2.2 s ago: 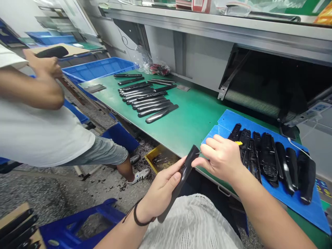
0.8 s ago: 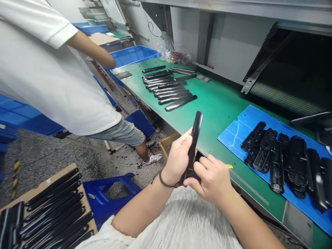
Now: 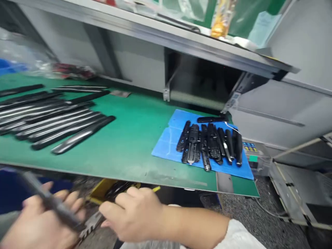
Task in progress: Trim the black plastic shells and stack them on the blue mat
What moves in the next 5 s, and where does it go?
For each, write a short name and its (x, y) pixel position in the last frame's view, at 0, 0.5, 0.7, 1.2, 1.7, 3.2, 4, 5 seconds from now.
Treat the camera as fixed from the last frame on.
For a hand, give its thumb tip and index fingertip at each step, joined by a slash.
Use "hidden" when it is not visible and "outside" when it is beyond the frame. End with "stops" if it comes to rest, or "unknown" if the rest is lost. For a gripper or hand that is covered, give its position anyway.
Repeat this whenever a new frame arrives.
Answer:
glossy black plastic shell: (97, 187) (95, 185) (94, 184) (123, 208) (117, 223) (121, 212) (110, 235) (110, 224)
yellow-handled trimming knife: (155, 190) (135, 203) (124, 211) (145, 196) (166, 181) (166, 173) (166, 174) (165, 184)

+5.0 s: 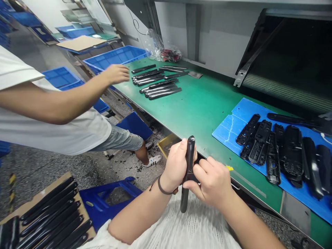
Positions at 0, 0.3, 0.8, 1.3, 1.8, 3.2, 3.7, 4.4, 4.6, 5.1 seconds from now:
glossy black plastic shell: (188, 173) (184, 169) (173, 153) (157, 146) (174, 150) (193, 168) (196, 167) (196, 164) (198, 166) (199, 168)
yellow-handled trimming knife: (229, 168) (225, 171) (218, 175) (210, 176) (200, 178) (206, 175) (243, 172) (211, 165) (248, 164) (214, 164)
left hand: (184, 135)/(190, 157) (178, 128)/(187, 148) (163, 117)/(172, 130) (139, 125)/(147, 130) (167, 140)/(167, 134) (190, 151)/(184, 163) (191, 151)/(185, 164) (193, 147)/(185, 165) (194, 148)/(185, 165) (202, 160)/(191, 173)
right hand: (182, 186)/(198, 180) (180, 190)/(195, 184) (172, 192)/(189, 189) (187, 170)/(183, 158) (187, 173)/(187, 173) (189, 183)/(202, 177) (191, 182)/(206, 180) (199, 176)/(208, 168) (195, 174)/(211, 172) (210, 167)/(214, 173)

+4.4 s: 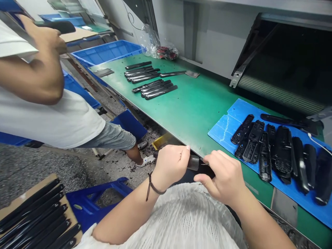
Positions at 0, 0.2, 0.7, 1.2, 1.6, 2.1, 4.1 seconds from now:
glossy black plastic shell: (192, 163) (193, 165) (192, 168) (192, 172) (189, 177) (187, 178) (177, 101)
yellow-handled trimming knife: (206, 164) (243, 162) (209, 162) (245, 158) (247, 165) (209, 160) (275, 110)
left hand: (189, 146)/(181, 164) (190, 147)/(181, 164) (198, 159)/(187, 172) (199, 163)/(184, 175) (199, 158)/(192, 180) (198, 157)/(191, 181) (258, 118)/(247, 101)
right hand: (194, 175)/(203, 167) (191, 173)/(207, 171) (205, 165)/(209, 172) (197, 172)/(214, 173) (198, 168)/(209, 164) (201, 169)/(210, 165) (271, 110)/(273, 109)

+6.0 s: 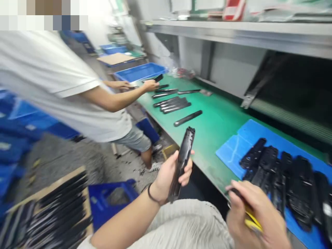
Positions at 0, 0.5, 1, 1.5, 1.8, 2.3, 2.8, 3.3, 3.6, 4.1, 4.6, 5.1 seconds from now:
glossy black plastic shell: (182, 163) (162, 159) (161, 160) (167, 164) (168, 166) (180, 181) (184, 182) (183, 176) (184, 175) (185, 176) (184, 172) (178, 163)
yellow-handled trimming knife: (251, 220) (199, 187) (186, 192) (185, 178) (197, 175) (243, 165) (244, 169) (230, 174) (229, 177) (229, 178) (225, 180) (214, 184)
left hand: (180, 151)/(195, 153) (158, 147)/(166, 148) (157, 148)/(171, 152) (163, 162)/(174, 160) (165, 159)/(172, 161) (181, 169)/(188, 174) (185, 169)/(189, 177) (185, 160)/(192, 169) (186, 158)/(193, 166) (188, 157)/(194, 164) (186, 155)/(192, 161) (178, 146)/(183, 152)
right hand: (224, 187)/(226, 176) (170, 196)/(167, 194) (182, 190)/(176, 177) (171, 178)/(172, 185) (187, 169)/(187, 171) (188, 171)/(206, 165) (188, 170)/(207, 168) (175, 185)/(197, 176) (177, 185)/(196, 179) (179, 187)/(198, 184) (179, 190)/(195, 186) (165, 208)/(187, 197)

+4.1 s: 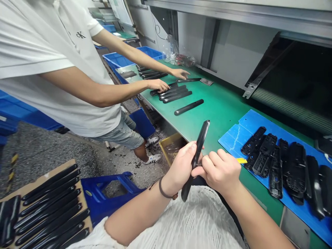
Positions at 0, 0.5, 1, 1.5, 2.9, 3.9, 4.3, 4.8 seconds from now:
glossy black plastic shell: (196, 160) (194, 157) (186, 148) (174, 145) (189, 177) (190, 180) (186, 182) (187, 181)
yellow-handled trimming knife: (241, 160) (236, 163) (224, 168) (218, 168) hidden hidden (205, 162) (243, 163)
left hand: (199, 141)/(204, 149) (197, 139)/(201, 147) (187, 131)/(192, 138) (169, 131)/(176, 135) (190, 167)/(187, 175) (193, 162)/(194, 175) (190, 160)/(190, 178) (191, 156)/(191, 174)
right hand: (191, 170)/(207, 168) (190, 173)/(204, 170) (176, 191)/(195, 181) (179, 176)/(190, 173) (180, 194)/(196, 185) (197, 167)/(201, 174) (192, 172)/(203, 168) (194, 166)/(207, 167)

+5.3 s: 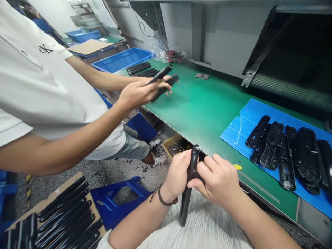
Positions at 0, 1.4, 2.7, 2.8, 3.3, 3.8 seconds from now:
glossy black plastic shell: (189, 184) (180, 164) (184, 118) (189, 104) (176, 101) (176, 101)
yellow-handled trimming knife: (237, 167) (220, 179) (310, 169) outside outside (300, 153)
left hand: (191, 149)/(193, 166) (172, 130)/(182, 144) (200, 108)/(196, 106) (200, 101)/(196, 100) (213, 149)/(217, 145) (208, 138)/(220, 121)
right hand: (187, 183)/(202, 175) (175, 212)/(193, 197) (261, 143)/(261, 136) (280, 127)/(285, 121) (299, 78)/(301, 73) (270, 140)/(267, 147)

